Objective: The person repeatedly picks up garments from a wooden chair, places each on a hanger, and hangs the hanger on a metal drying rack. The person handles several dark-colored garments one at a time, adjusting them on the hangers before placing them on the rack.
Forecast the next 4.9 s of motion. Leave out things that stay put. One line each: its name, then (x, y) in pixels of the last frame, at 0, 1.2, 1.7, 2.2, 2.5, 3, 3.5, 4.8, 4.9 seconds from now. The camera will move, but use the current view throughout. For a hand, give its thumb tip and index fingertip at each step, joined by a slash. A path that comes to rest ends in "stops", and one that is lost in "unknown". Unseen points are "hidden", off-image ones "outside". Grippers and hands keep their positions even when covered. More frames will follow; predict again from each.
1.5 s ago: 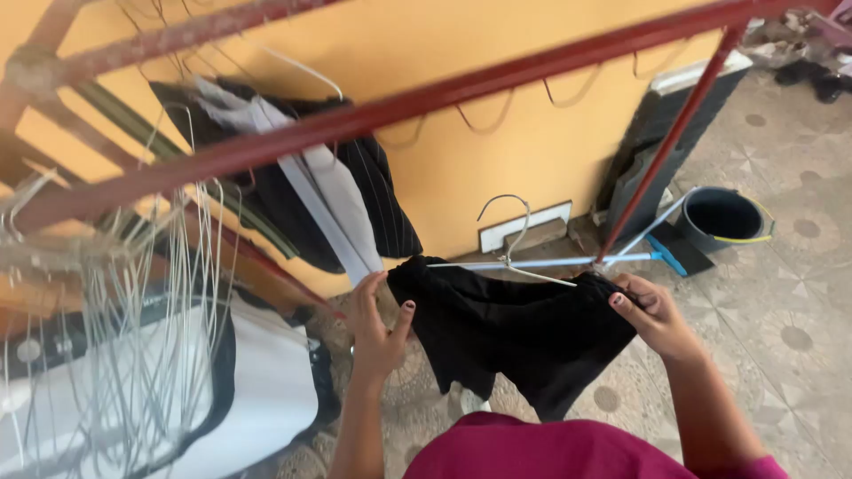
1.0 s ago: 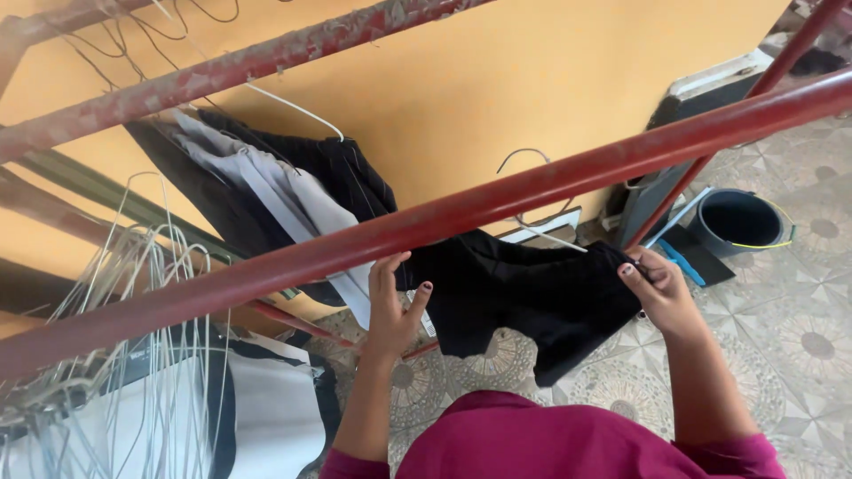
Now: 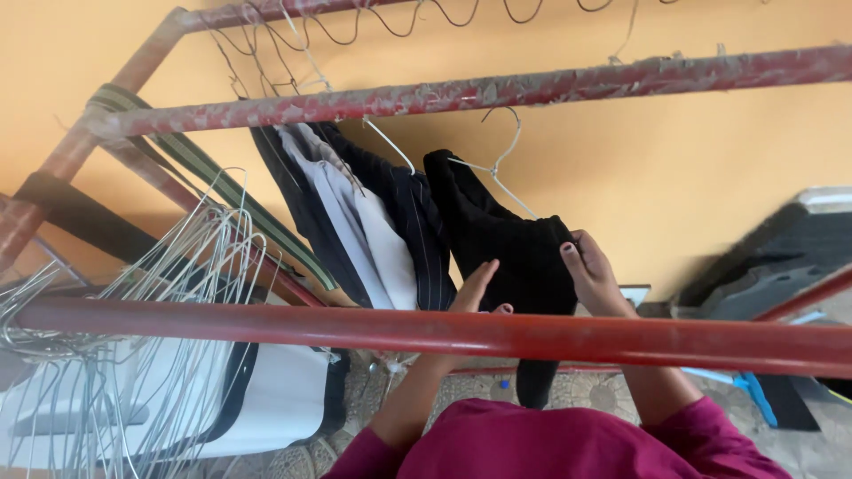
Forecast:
black pants: (513, 253) (455, 201) (455, 207) (428, 177) (436, 251) stops
wire hanger: (494, 170) (366, 48) (359, 53) (357, 61) (363, 88) stops
wire hanger: hidden hidden hidden hidden hidden hidden (124, 413) (225, 325) (232, 326)
left hand: (513, 309)/(496, 262) (484, 183)/(438, 145) (465, 162)/(422, 135) (470, 191)/(429, 152) (465, 253)/(410, 217) (354, 443)/(314, 420) outside (174, 342)/(104, 292) (171, 352)/(107, 298)
right hand: (570, 243)/(562, 249) (445, 138)/(435, 140) (424, 125)/(425, 130) (426, 153)/(429, 130) (413, 214)/(419, 169) (281, 363)/(260, 361) outside/(92, 475) (256, 397)/(231, 402) (269, 403)/(242, 403)

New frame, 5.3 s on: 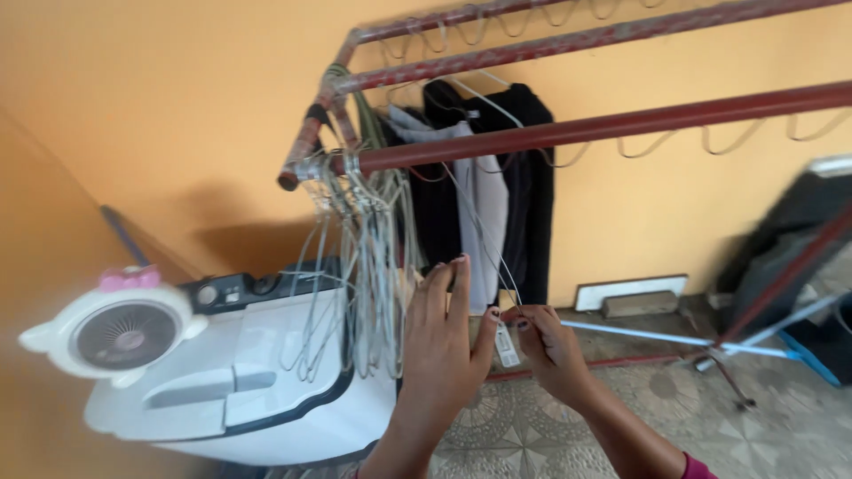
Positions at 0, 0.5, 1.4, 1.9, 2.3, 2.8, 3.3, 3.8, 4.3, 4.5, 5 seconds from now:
wire hanger: (482, 239) (671, 438) hidden hidden hidden hidden hidden hidden hidden hidden hidden
left hand: (492, 312)/(466, 261) (646, 418)/(645, 424) unknown
right hand: (524, 323)/(505, 317) outside unknown

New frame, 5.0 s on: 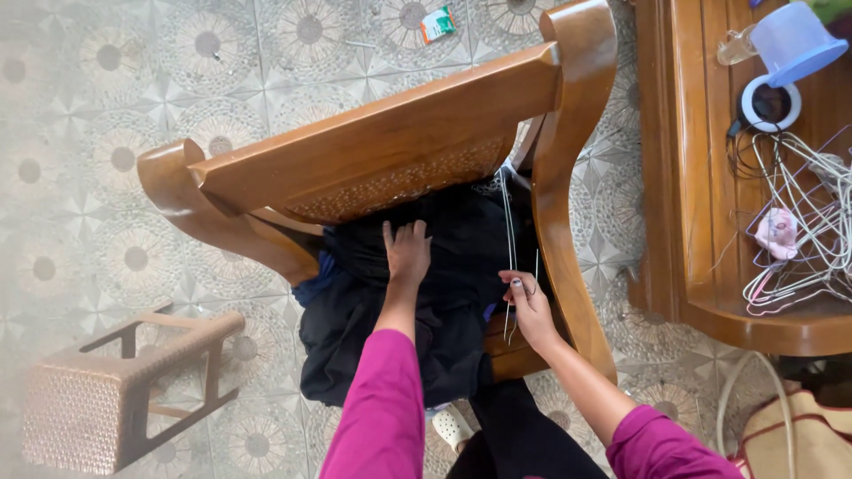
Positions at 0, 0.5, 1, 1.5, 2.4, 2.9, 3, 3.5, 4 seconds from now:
wire hanger: (513, 259) (490, 242) (844, 292) hidden hidden hidden hidden outside outside
black shorts: (446, 239) (478, 313) (455, 423) outside outside outside outside outside outside
left hand: (429, 236)/(421, 228) (460, 344)/(461, 303) (236, 405)/(252, 383) outside outside outside outside outside outside
right hand: (516, 279)/(501, 275) (499, 315)/(497, 294) (647, 431)/(751, 441) unknown

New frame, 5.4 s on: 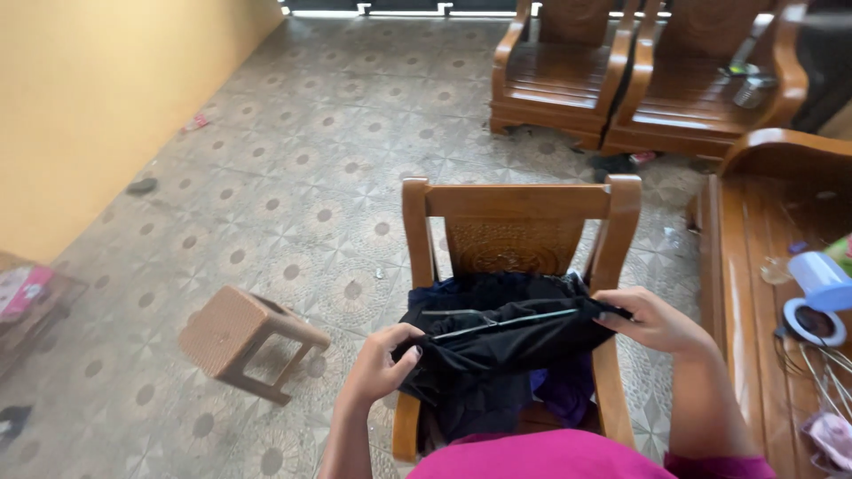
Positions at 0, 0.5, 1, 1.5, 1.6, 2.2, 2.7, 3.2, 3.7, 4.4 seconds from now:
wire hanger: (499, 322) outside outside hidden hidden hidden hidden hidden hidden hidden
black shorts: (506, 346) (493, 461) outside outside outside hidden hidden hidden hidden hidden
left hand: (415, 349)/(424, 340) outside/(386, 475) outside outside outside unknown
right hand: (593, 318)/(591, 321) (613, 420)/(611, 419) outside outside outside outside outside outside unknown

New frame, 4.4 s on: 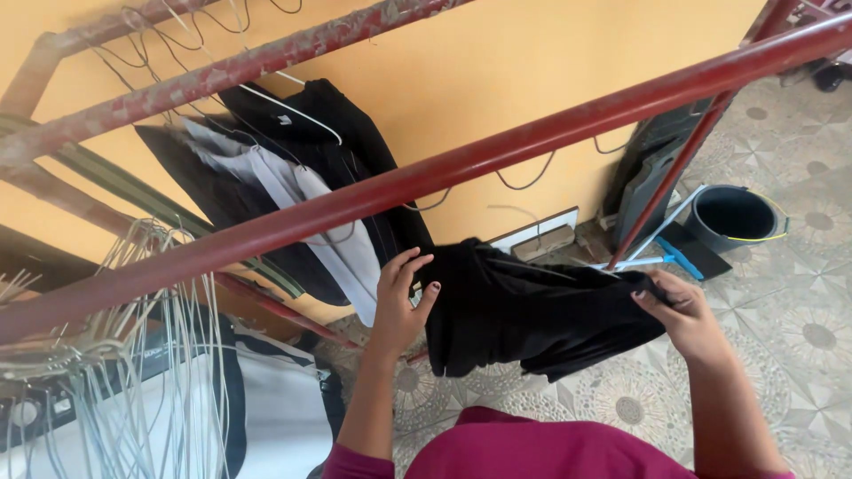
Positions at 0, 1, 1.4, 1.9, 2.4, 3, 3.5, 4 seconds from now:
wire hanger: (539, 263) (431, 104) (379, 59) (298, 11) (285, 31) (292, 44) stops
black shorts: (532, 313) (462, 162) (437, 81) (412, 53) (418, 96) (333, 290) stops
left hand: (435, 283)/(433, 257) (492, 230)/(480, 189) (485, 151)/(437, 122) (435, 87)/(379, 56) (416, 101)/(367, 94) (434, 201)/(372, 180) (358, 392)/(296, 375) outside
right hand: (634, 293)/(640, 299) (500, 160)/(498, 166) (439, 109)/(432, 109) (362, 74)/(368, 76) (366, 99)/(360, 85) (382, 181)/(379, 126) (267, 359)/(236, 348) outside

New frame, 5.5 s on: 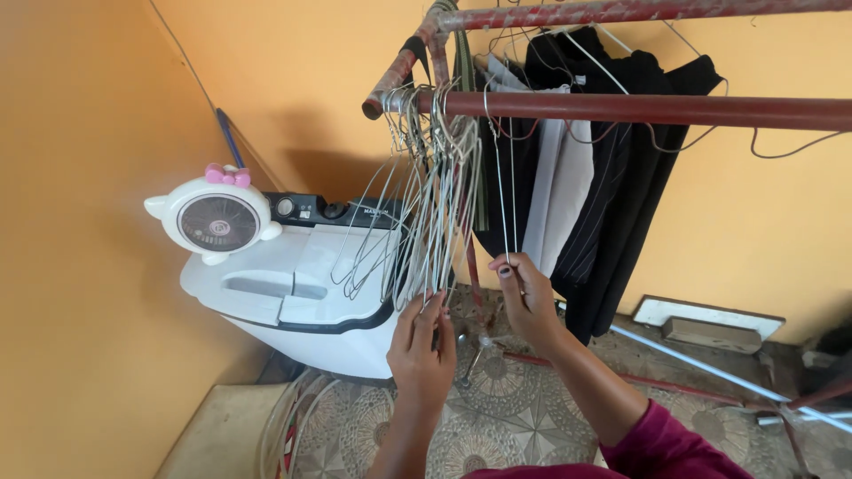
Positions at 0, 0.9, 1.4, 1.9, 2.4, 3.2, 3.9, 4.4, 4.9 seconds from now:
wire hanger: (506, 193) (631, 277) outside outside hidden hidden hidden hidden hidden
left hand: (441, 314)/(442, 297) (615, 334)/(595, 284) outside outside unknown
right hand: (504, 270)/(489, 268) (718, 393)/(677, 394) outside outside unknown

